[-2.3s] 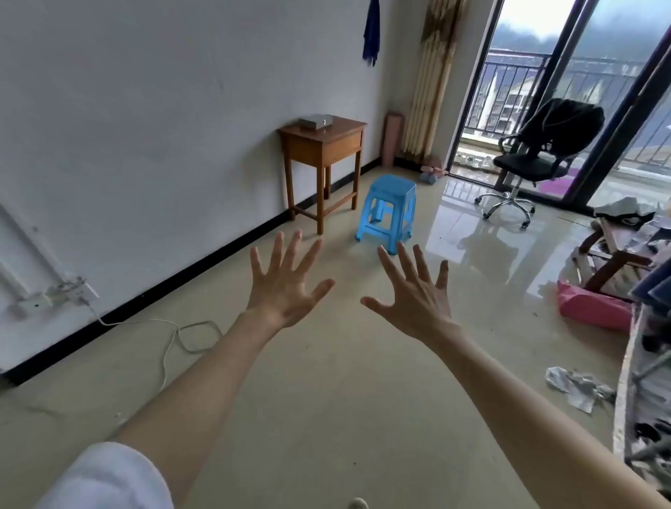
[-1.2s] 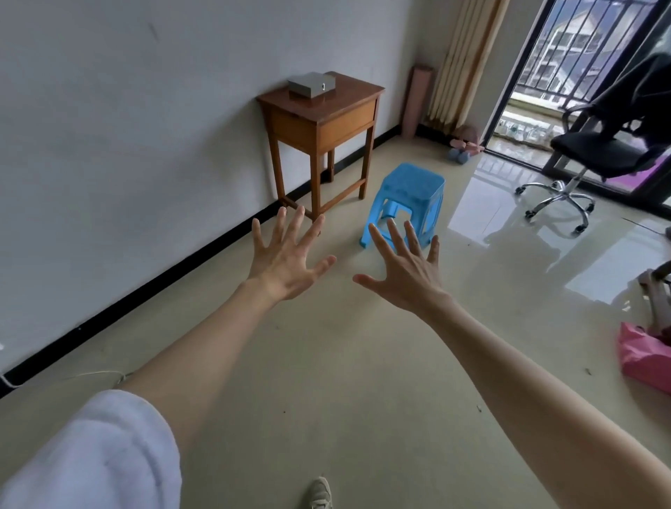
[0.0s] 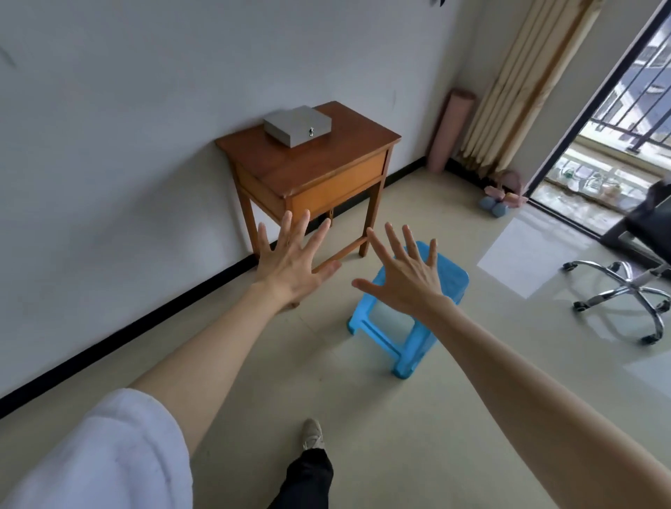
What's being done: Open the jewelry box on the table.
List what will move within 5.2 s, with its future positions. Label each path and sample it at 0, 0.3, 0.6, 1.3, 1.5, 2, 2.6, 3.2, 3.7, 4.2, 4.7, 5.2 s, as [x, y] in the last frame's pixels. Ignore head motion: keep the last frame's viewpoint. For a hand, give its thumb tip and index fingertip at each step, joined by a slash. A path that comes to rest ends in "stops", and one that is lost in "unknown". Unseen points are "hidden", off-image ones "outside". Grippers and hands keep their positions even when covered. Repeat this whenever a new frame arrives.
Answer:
gray jewelry box: [298, 125] [298, 125] [298, 125] [298, 125] [298, 125] [298, 125] [298, 125] [305, 129] [313, 131] [314, 130] [316, 130] [317, 118]
left hand: [338, 259]/[327, 214] [340, 180]/[331, 145] [349, 150]/[340, 123] [338, 102]/[327, 83] [324, 99]/[313, 83] [310, 103]/[297, 91] [305, 121]/[289, 115] [319, 133]/[299, 124] [330, 148]/[312, 134] [331, 138]/[316, 136] [320, 139]/[295, 136] [300, 104]/[289, 110]
right hand: [350, 280]/[369, 224] [356, 200]/[371, 157] [357, 166]/[369, 133] [347, 116]/[351, 91] [334, 109]/[338, 87] [317, 107]/[319, 88] [317, 124]/[308, 109] [324, 133]/[318, 115] [337, 135]/[332, 120] [336, 135]/[332, 123] [336, 130]/[334, 118] [327, 90]/[322, 91]

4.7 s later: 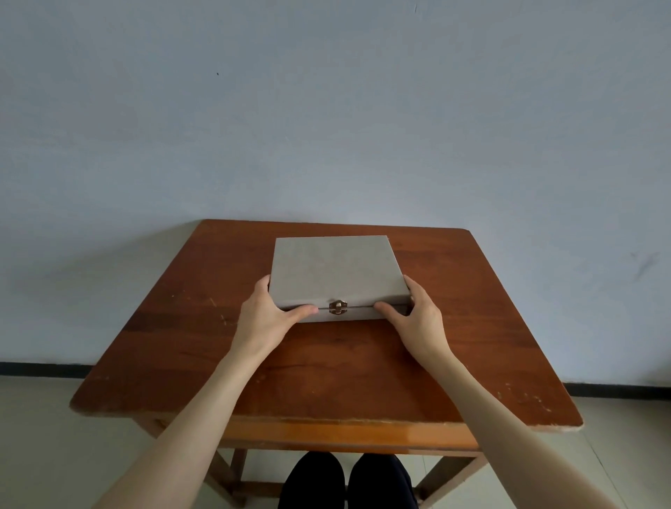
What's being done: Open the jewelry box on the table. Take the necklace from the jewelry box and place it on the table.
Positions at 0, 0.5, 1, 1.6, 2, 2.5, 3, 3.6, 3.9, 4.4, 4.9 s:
gray jewelry box: [338, 277] [337, 258] [344, 241] [354, 232] stops
thin silver necklace with small charm: hidden hidden [314, 181] [314, 181] [314, 181] [311, 173] [307, 171] [307, 164] [307, 157] [296, 142] [225, 210]
left hand: [316, 305]/[275, 271] [288, 219]/[281, 221] [302, 187]/[289, 172] [305, 191]/[300, 171] [312, 192]/[312, 188] [313, 193]/[317, 194] [307, 183]/[310, 187] [299, 169]/[305, 172] [300, 154]/[303, 155] [265, 123]/[265, 124] [184, 212]/[186, 212]
right hand: [376, 300]/[400, 271] [387, 209]/[388, 206] [393, 182]/[402, 170] [402, 184]/[408, 168] [337, 179]/[332, 190] [324, 177]/[327, 191] [317, 178]/[317, 182] [315, 170]/[313, 182] [320, 174]/[321, 184] [322, 147]/[321, 162] [262, 214]/[262, 215]

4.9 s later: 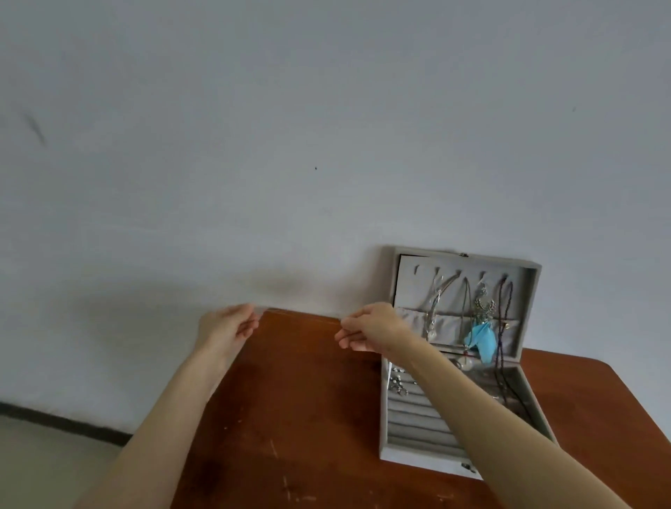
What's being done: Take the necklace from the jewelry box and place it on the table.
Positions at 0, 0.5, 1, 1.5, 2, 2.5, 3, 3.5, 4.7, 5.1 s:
silver necklace with oval pendant: [432, 306] [432, 306] [432, 306] [432, 306] [434, 306] [439, 299] [458, 258] [349, 333] [301, 336] [301, 335]
left hand: [252, 309]/[255, 311] [259, 315]/[257, 317] [256, 306]/[258, 303] [391, 297]/[396, 288] [435, 290]/[441, 307] [424, 285]/[429, 288] [432, 258]/[433, 263] [306, 303]/[306, 305] [233, 318]/[235, 315] [235, 328]/[236, 324]
right hand: [342, 325]/[343, 329] [344, 327]/[339, 333] [345, 324]/[339, 333] [449, 296]/[438, 298] [444, 282]/[432, 290] [443, 284]/[444, 292] [469, 266]/[467, 275] [403, 340]/[394, 343] [355, 332]/[353, 336] [356, 336]/[352, 332]

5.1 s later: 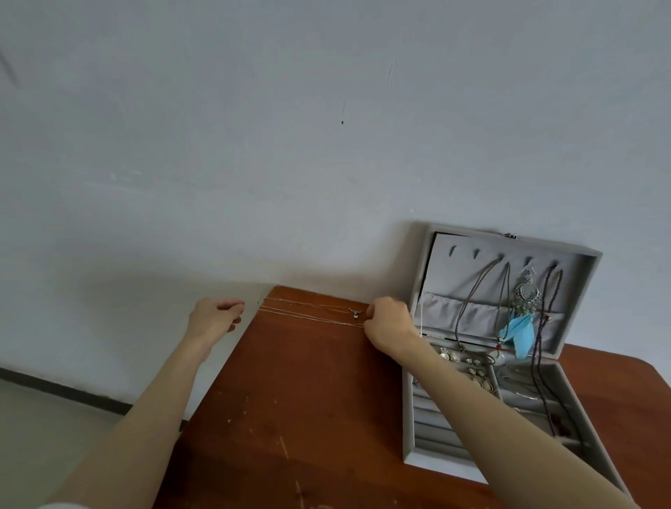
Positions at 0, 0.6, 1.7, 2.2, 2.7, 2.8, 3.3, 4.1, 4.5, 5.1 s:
brown cord necklace with round pendant: [486, 304] [486, 304] [532, 261] [468, 284] [322, 321] [314, 319] [314, 329] [320, 333] stops
dark red cord necklace: [540, 340] [540, 340] [540, 340] [540, 340] [540, 340] [540, 340] [540, 340] [540, 340] [540, 340] [588, 335]
left hand: [239, 306]/[241, 302] [426, 284]/[433, 277] [514, 219]/[525, 226] [386, 233]/[388, 243] [265, 304]/[249, 300] [263, 299]/[249, 301] [270, 312]/[262, 320] [401, 321]/[407, 310] [501, 317]/[506, 306] [502, 297]/[506, 286]
right hand: [376, 321]/[369, 316] [504, 292]/[492, 293] [548, 261]/[541, 268] [550, 343]/[533, 357] [388, 335]/[387, 340] [377, 336]/[370, 340] [380, 332]/[379, 328] [493, 348]/[478, 356] [572, 304]/[558, 300] [587, 251]/[579, 255]

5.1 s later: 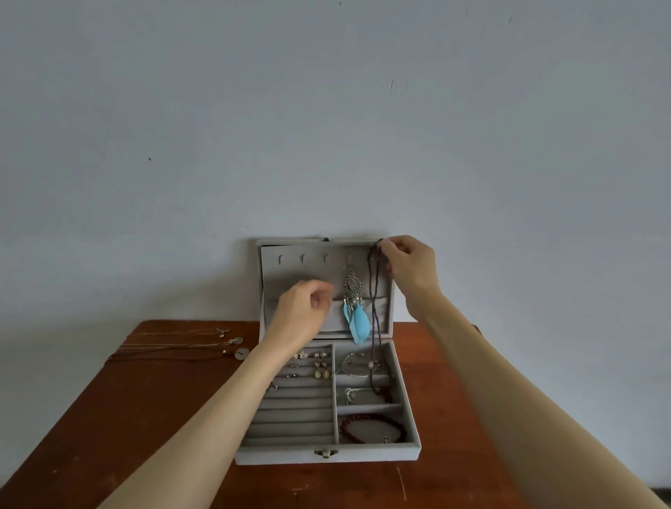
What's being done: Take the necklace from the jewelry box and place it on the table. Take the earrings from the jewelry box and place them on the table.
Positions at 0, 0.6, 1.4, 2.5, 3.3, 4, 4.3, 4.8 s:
dark red cord necklace: [375, 313] [363, 267] [133, 372] [156, 389] stops
blue feather earring: [351, 306] [351, 306] [351, 306] [351, 306] [351, 306] [347, 311] [346, 304] [336, 308]
left hand: [328, 292]/[335, 283] [375, 233]/[384, 239] [45, 380]/[47, 381] [79, 361]/[97, 349] [325, 288]/[332, 278] [347, 268]/[355, 276] [345, 260]/[355, 269] [333, 267]/[340, 266]
right hand: [383, 243]/[377, 247] [395, 202]/[393, 213] [238, 351]/[235, 357] [255, 354]/[257, 359] [369, 280]/[364, 280] [357, 272]/[350, 274] [354, 265]/[348, 268] [355, 274]/[350, 278]

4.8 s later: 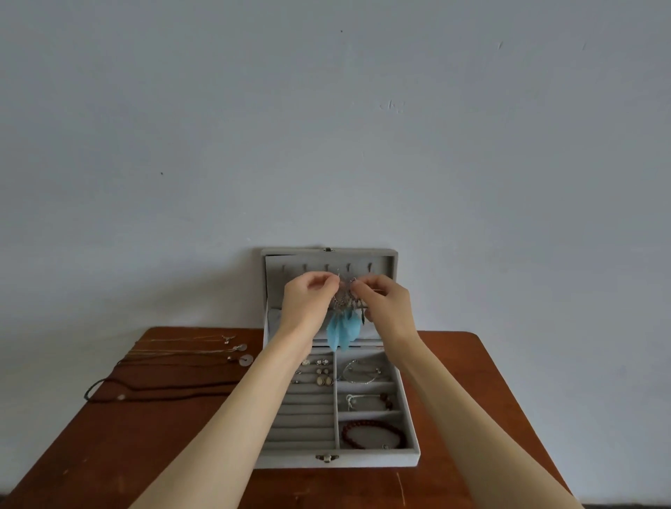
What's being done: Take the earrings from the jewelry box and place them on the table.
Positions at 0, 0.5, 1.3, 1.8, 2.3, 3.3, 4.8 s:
blue feather earring: [337, 317] [260, 413] outside outside [61, 504] [79, 487] [79, 487]
blue feather earring: [353, 315] [321, 424] outside outside [128, 498] [128, 476] [128, 476]
pearl stud earring: hidden hidden [267, 368] [267, 368] [267, 368] [271, 363] [182, 407]
pearl stud earring: hidden hidden [280, 364] [280, 364] [280, 364] [280, 364] [186, 409]
left hand: [334, 277]/[341, 276] [262, 376]/[276, 351] [150, 478]/[167, 471] [63, 483]/[78, 483] [119, 413]/[126, 418] [272, 359]/[276, 340] [179, 402]/[189, 398]
right hand: [355, 284]/[350, 288] [315, 387]/[293, 374] outside/[223, 502] outside [142, 435]/[144, 441] [292, 361]/[288, 353] [185, 404]/[188, 403]

